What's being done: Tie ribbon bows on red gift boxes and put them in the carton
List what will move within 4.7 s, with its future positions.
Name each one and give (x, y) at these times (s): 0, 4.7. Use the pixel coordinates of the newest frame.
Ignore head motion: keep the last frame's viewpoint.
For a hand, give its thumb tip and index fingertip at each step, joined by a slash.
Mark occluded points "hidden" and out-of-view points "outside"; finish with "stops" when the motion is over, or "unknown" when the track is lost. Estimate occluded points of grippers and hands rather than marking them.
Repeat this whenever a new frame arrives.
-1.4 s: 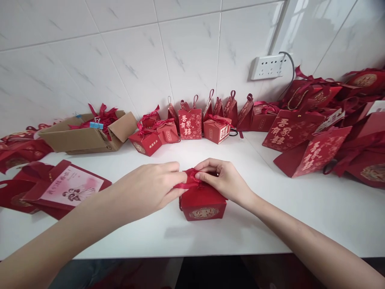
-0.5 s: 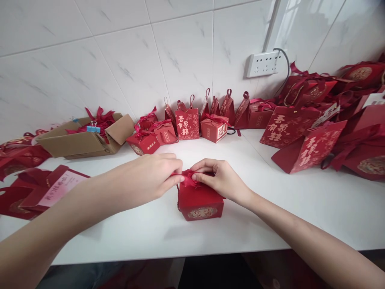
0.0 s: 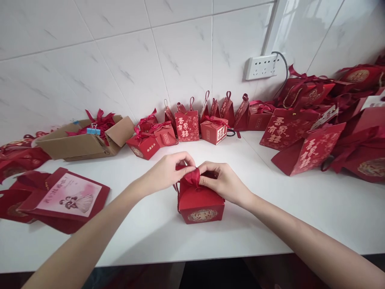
right hand: (194, 179)/(194, 182) (195, 184)/(193, 191)

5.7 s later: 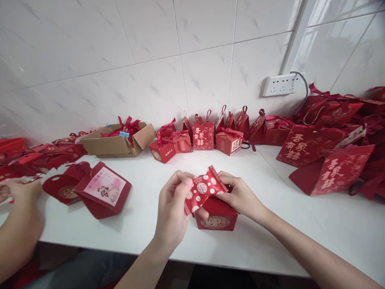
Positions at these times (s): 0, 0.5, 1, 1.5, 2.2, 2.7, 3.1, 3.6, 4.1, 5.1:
red gift box with gold emblem: (217, 215) (223, 214) stops
red patterned candy packet: (203, 189) (189, 192) (198, 192) (198, 192) (201, 196) (196, 186) (197, 190) (197, 190) (198, 188) (192, 192)
left hand: (193, 177)/(191, 187) (187, 193)/(192, 195) (201, 189)/(173, 174) (203, 190)/(182, 177) (182, 182)/(184, 180) (186, 181)/(187, 174) (187, 183)/(187, 175) (189, 184)/(186, 177) (205, 186)/(200, 184) (199, 189)/(201, 194)

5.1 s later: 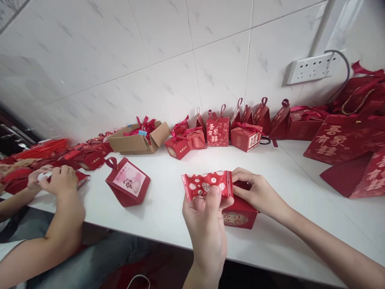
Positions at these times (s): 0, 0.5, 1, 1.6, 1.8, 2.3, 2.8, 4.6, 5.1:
red gift box with gold emblem: (240, 210) (240, 210) (249, 208) (247, 199) (246, 202) (246, 214) (246, 213) hidden (233, 207)
red patterned candy packet: (208, 185) (209, 189) (219, 211) (222, 212) (221, 218) (235, 187) (237, 191) hidden hidden
left hand: (215, 183)/(216, 188) (220, 187)/(217, 186) (233, 235)/(216, 206) (255, 229)/(218, 196) (253, 236)/(216, 202) (230, 190)/(226, 188) (239, 194)/(221, 181) unknown
right hand: (227, 185)/(226, 190) (228, 185)/(226, 190) (229, 186)/(226, 190) (231, 188)/(228, 190) (230, 186)/(226, 189) (230, 186)/(234, 193) (232, 189)/(229, 193) unknown

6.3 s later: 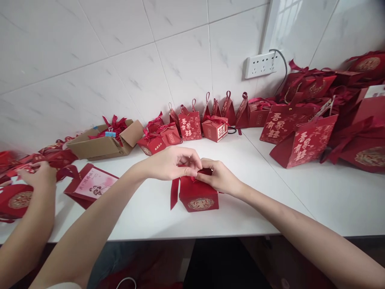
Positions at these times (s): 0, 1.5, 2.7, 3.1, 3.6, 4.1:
left hand: (197, 173)/(199, 172) (191, 170)/(191, 183) (184, 174)/(190, 186) (182, 183)/(183, 186) (183, 189)/(180, 195) (188, 188)/(186, 193)
right hand: (194, 175)/(192, 178) (192, 172)/(194, 175) (200, 180)/(200, 184) (205, 183)/(205, 185) (214, 184)/(214, 188) (187, 179)/(189, 183)

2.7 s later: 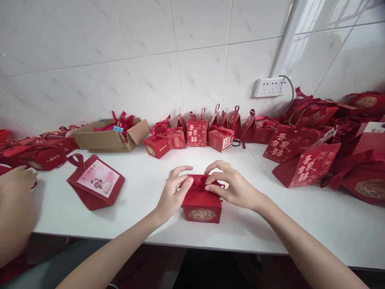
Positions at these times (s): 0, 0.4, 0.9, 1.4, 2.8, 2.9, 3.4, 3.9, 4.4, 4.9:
red gift box with gold emblem: (203, 202) (202, 202) (202, 201) (207, 205) (206, 204) (207, 206) (207, 208) (208, 212) (207, 205) (206, 203)
red satin ribbon: (200, 184) (200, 186) (201, 188) (197, 189) (205, 189) (206, 189) (199, 188) (207, 195) (205, 189) (207, 189)
left hand: (191, 178)/(194, 191) (188, 187)/(188, 190) (188, 193)/(184, 199) (192, 193)/(190, 198) (189, 189)/(188, 198) (189, 189)/(188, 198) (189, 192)/(188, 199) (196, 197)/(197, 192) (196, 189)/(190, 197) (195, 190)/(181, 199)
right hand: (207, 186)/(206, 190) (212, 190)/(211, 192) (221, 192)/(219, 197) (193, 184)/(194, 188) (224, 191)/(232, 203) (227, 184)/(232, 194) (198, 182)/(198, 187) (216, 184)/(232, 201) (215, 192)/(225, 204) (222, 190)/(229, 203)

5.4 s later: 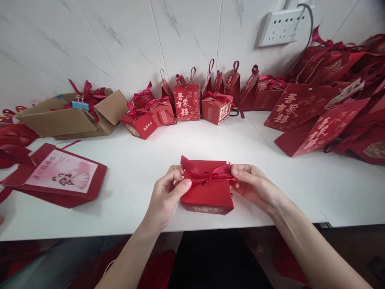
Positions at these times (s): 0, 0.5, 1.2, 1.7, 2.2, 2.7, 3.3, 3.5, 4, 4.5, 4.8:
red gift box with gold emblem: (207, 189) (211, 201) (215, 204) (215, 201) (216, 199) (209, 198) (210, 199) (211, 200) (207, 196) (203, 207) (204, 208)
red satin ribbon: (207, 176) (211, 184) (215, 185) (215, 183) (217, 184) (207, 184) (209, 186) (210, 187) (205, 179) (200, 188) (204, 191)
left hand: (189, 179)/(175, 191) (190, 187)/(180, 197) (191, 192)/(212, 189) (194, 202)/(212, 197) (192, 195)/(213, 189) (187, 191)/(179, 202) (185, 190)/(180, 208) (184, 192)/(181, 210) (191, 201)/(179, 187) (156, 176)/(161, 172) (181, 191)/(174, 185)
right hand: (234, 165)/(240, 179) (192, 168)/(185, 157) (222, 153)/(220, 159) (207, 158)/(213, 160) (239, 161)/(248, 187) (226, 185)/(239, 200) (236, 181)/(246, 199) (238, 183)/(247, 199) (256, 164)/(229, 170) (272, 205)/(263, 206) (239, 216)/(234, 206)

